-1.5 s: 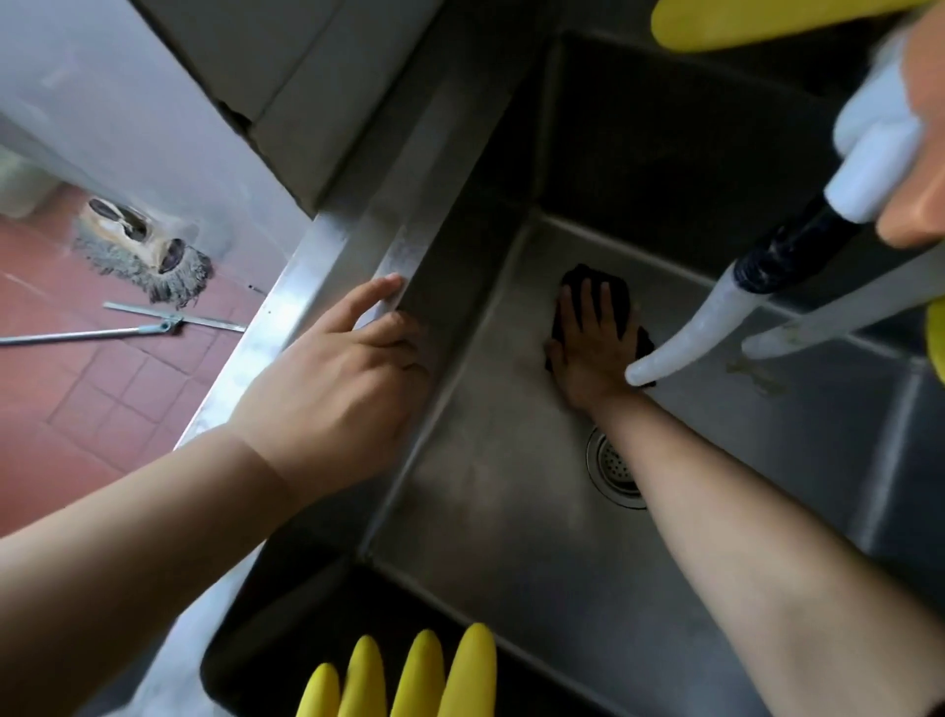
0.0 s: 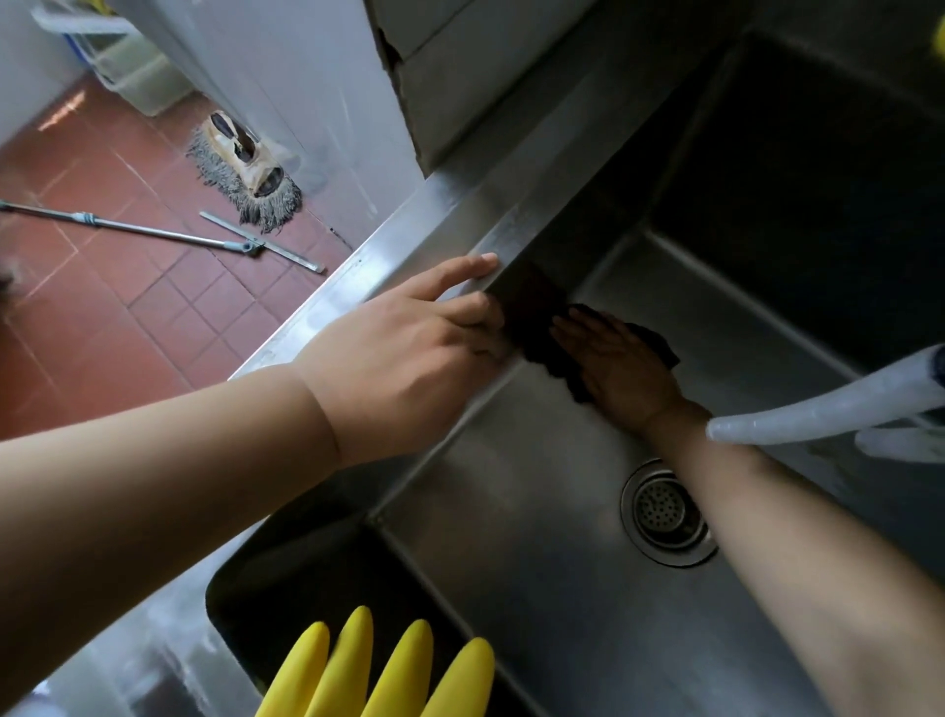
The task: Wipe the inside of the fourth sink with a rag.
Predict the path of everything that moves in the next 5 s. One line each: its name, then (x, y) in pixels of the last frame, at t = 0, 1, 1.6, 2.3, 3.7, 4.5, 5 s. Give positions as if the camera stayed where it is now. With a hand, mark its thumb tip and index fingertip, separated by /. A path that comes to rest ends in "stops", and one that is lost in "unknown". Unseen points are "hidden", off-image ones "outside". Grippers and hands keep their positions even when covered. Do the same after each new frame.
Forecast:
dark brown rag: (598, 347) (741, 348) (688, 426) (761, 586) (834, 480) (765, 606) (922, 499)
left hand: (475, 352)/(476, 373) (474, 365)/(472, 382) (473, 365)/(467, 380) (480, 380)/(484, 375) (523, 524)/(594, 438) stops
right hand: (576, 365)/(555, 325) (729, 367)/(763, 328) (651, 432)/(680, 386) (707, 599)/(732, 543) (775, 493)/(820, 448) (707, 634)/(744, 576) (871, 480)/(928, 443)

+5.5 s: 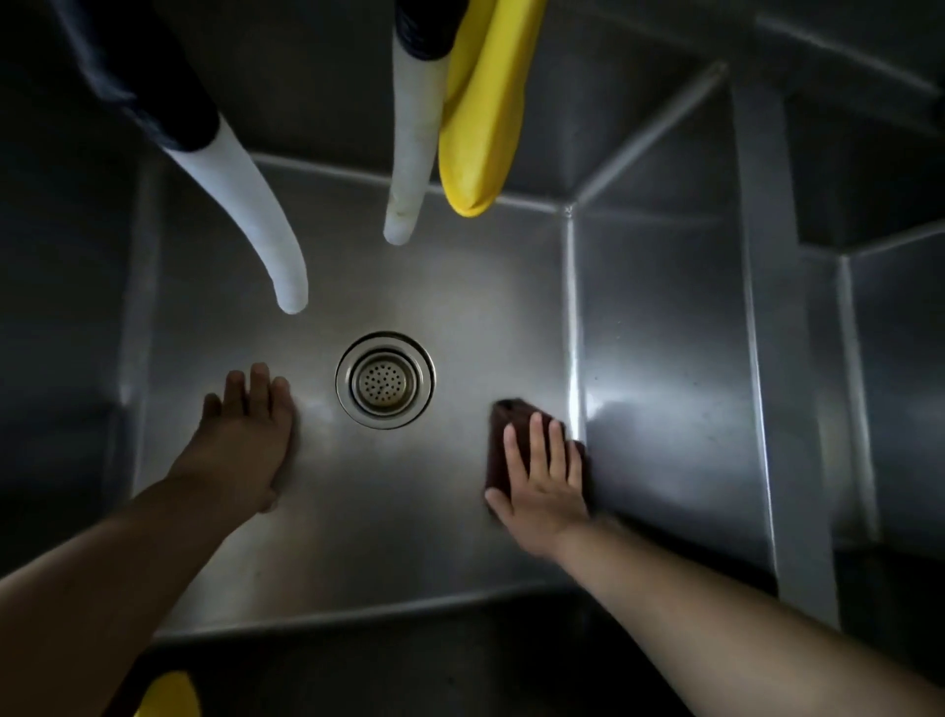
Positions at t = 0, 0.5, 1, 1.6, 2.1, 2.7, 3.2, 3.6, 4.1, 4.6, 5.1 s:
dark brown rag: (526, 444) (535, 305) (516, 516) (298, 549) (448, 383) (449, 387) (442, 366) (441, 373) (425, 384) (395, 370) (405, 380)
left hand: (279, 502)/(272, 374) (280, 494)/(274, 373) (283, 503)/(275, 376) (283, 502)/(279, 374) (274, 502)/(275, 375) (312, 457)/(369, 383) (315, 441)/(369, 383) (309, 455)/(363, 381) (302, 460)/(358, 372) stops
right hand: (487, 487)/(511, 425) (511, 331)/(530, 286) (498, 575)/(489, 501) (307, 596)/(252, 591) (427, 416)/(403, 378) (373, 381)/(375, 386) (388, 377)/(370, 367) (374, 392)/(366, 374) (405, 388)/(387, 384) (402, 376)/(386, 362) (407, 400)/(381, 386)

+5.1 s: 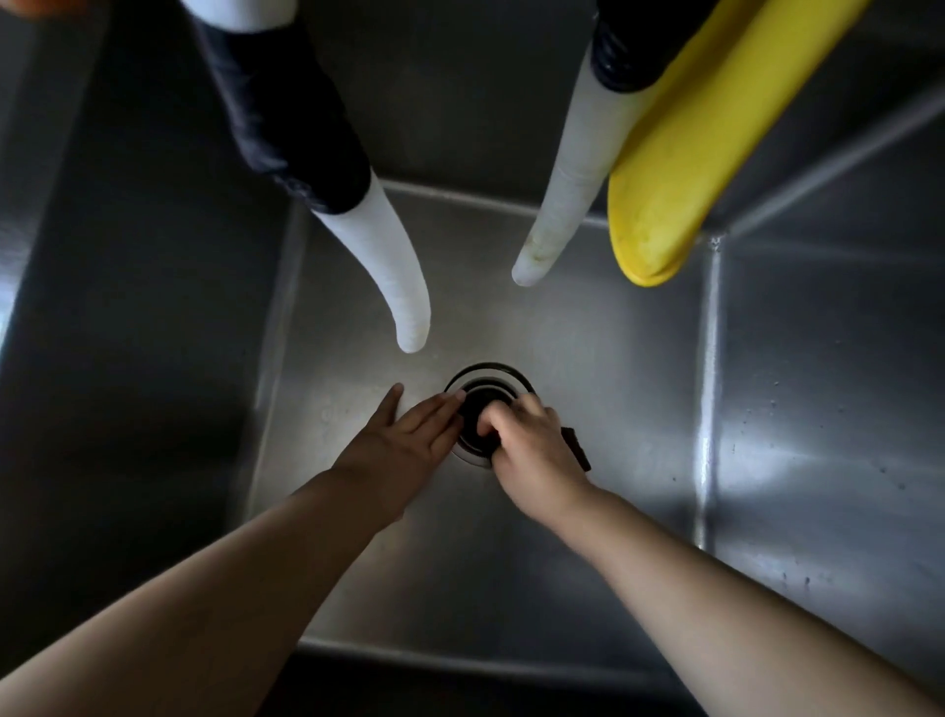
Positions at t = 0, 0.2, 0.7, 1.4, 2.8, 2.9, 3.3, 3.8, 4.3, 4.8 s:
dark brown rag: (509, 421) (585, 380) (485, 304) (581, 455) (397, 284) (447, 259) (448, 245) (326, 364) (403, 569) (379, 439)
left hand: (396, 493)/(460, 403) (397, 486)/(459, 397) (400, 504)/(401, 382) (306, 457)/(297, 345) (98, 310)/(126, 300) (97, 310)/(124, 310) (93, 315)/(129, 315) (86, 301)/(129, 309) (62, 308)/(120, 296) (78, 317)/(132, 283)
right hand: (510, 443)/(484, 424) (578, 415)/(566, 390) (449, 335)/(443, 280) (559, 530)/(538, 454) (362, 336)/(348, 269) (411, 315)/(429, 249) (405, 248)/(431, 193) (268, 415)/(261, 352) (389, 649)/(350, 603) (342, 496)/(330, 423)

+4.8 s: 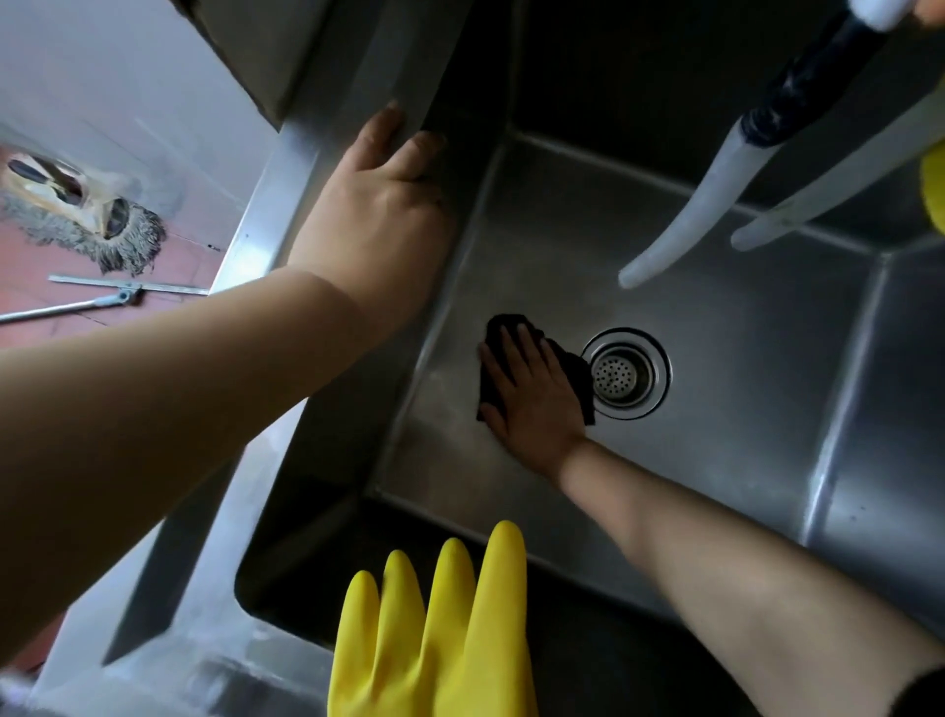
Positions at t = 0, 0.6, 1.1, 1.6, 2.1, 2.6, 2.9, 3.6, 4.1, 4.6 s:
dark brown rag: (529, 373) (681, 448) (660, 508) (750, 389) (598, 250) (722, 258) (822, 287) (705, 513) (553, 514) (772, 415)
left hand: (418, 213)/(438, 196) (434, 221)/(444, 206) (465, 261)/(474, 261) (517, 427)/(561, 347) (501, 424)/(554, 348) (505, 423)/(556, 346) (509, 426)/(557, 346) (505, 436)/(554, 347) stops
right hand: (490, 412)/(490, 351) (640, 486)/(636, 423) (614, 572)/(623, 491) (691, 404)/(729, 360) (543, 264)/(558, 209) (706, 270)/(729, 223) (775, 303)/(826, 268) (661, 563)/(672, 499) (549, 561)/(513, 517) (720, 446)/(756, 393)

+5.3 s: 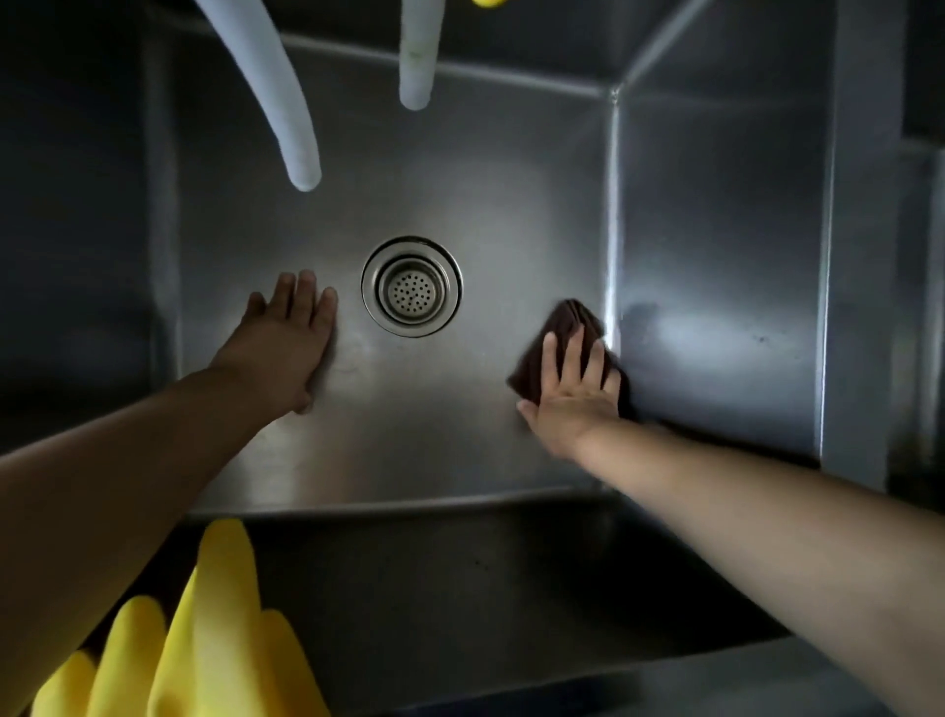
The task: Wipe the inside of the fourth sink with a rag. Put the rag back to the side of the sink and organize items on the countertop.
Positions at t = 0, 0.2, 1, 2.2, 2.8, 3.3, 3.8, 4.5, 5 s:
dark brown rag: (569, 355) (572, 399) (437, 594) hidden hidden hidden outside outside outside
left hand: (311, 406)/(324, 282) (308, 408)/(323, 283) (188, 384)/(198, 332) unknown
right hand: (520, 398)/(550, 333) (572, 434)/(555, 402) (373, 588)/(374, 564) unknown

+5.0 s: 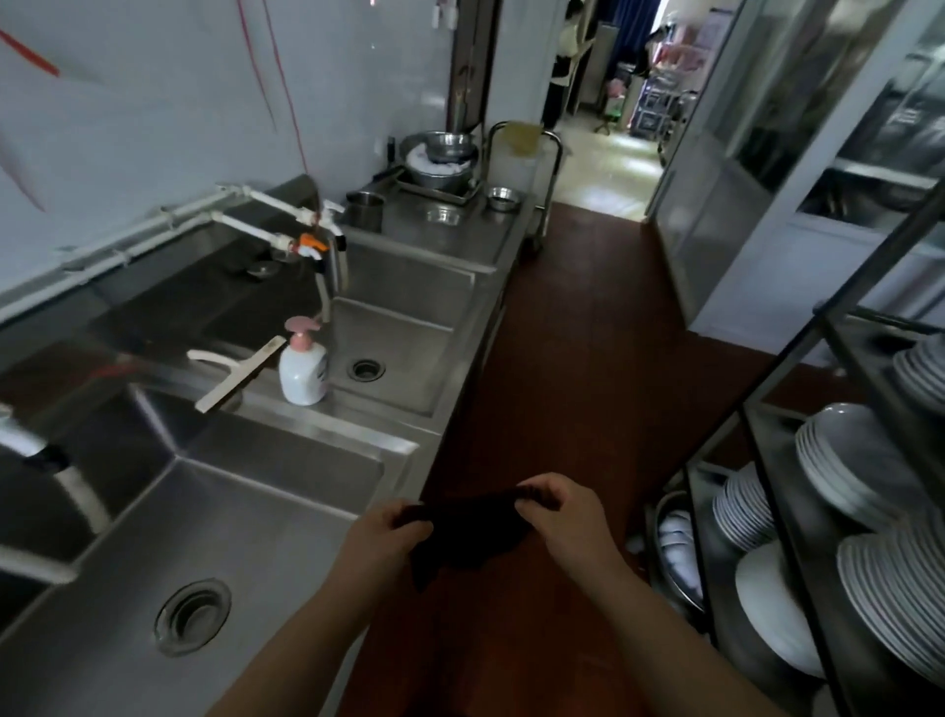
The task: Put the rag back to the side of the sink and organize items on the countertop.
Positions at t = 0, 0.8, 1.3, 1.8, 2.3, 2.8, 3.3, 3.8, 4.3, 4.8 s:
dark brown rag: (470, 529) (520, 319) (490, 269) (468, 255) (469, 265) (463, 264) stops
left hand: (423, 528)/(432, 526) (496, 306)/(498, 304) (474, 255)/(477, 250) (452, 230)/(451, 229) (456, 238)/(453, 237) (471, 262)/(467, 263) (456, 260)/(447, 262) (468, 317)/(458, 317) (407, 337)/(399, 335) (334, 380)/(332, 377)
right hand: (517, 500)/(513, 494) (546, 298)/(546, 293) (514, 248)/(513, 248) (487, 241)/(488, 239) (488, 247)/(494, 246) (471, 241)/(471, 244) (451, 246)/(453, 250) (446, 269)/(450, 275) (381, 280)/(386, 284) (293, 315)/(277, 305)

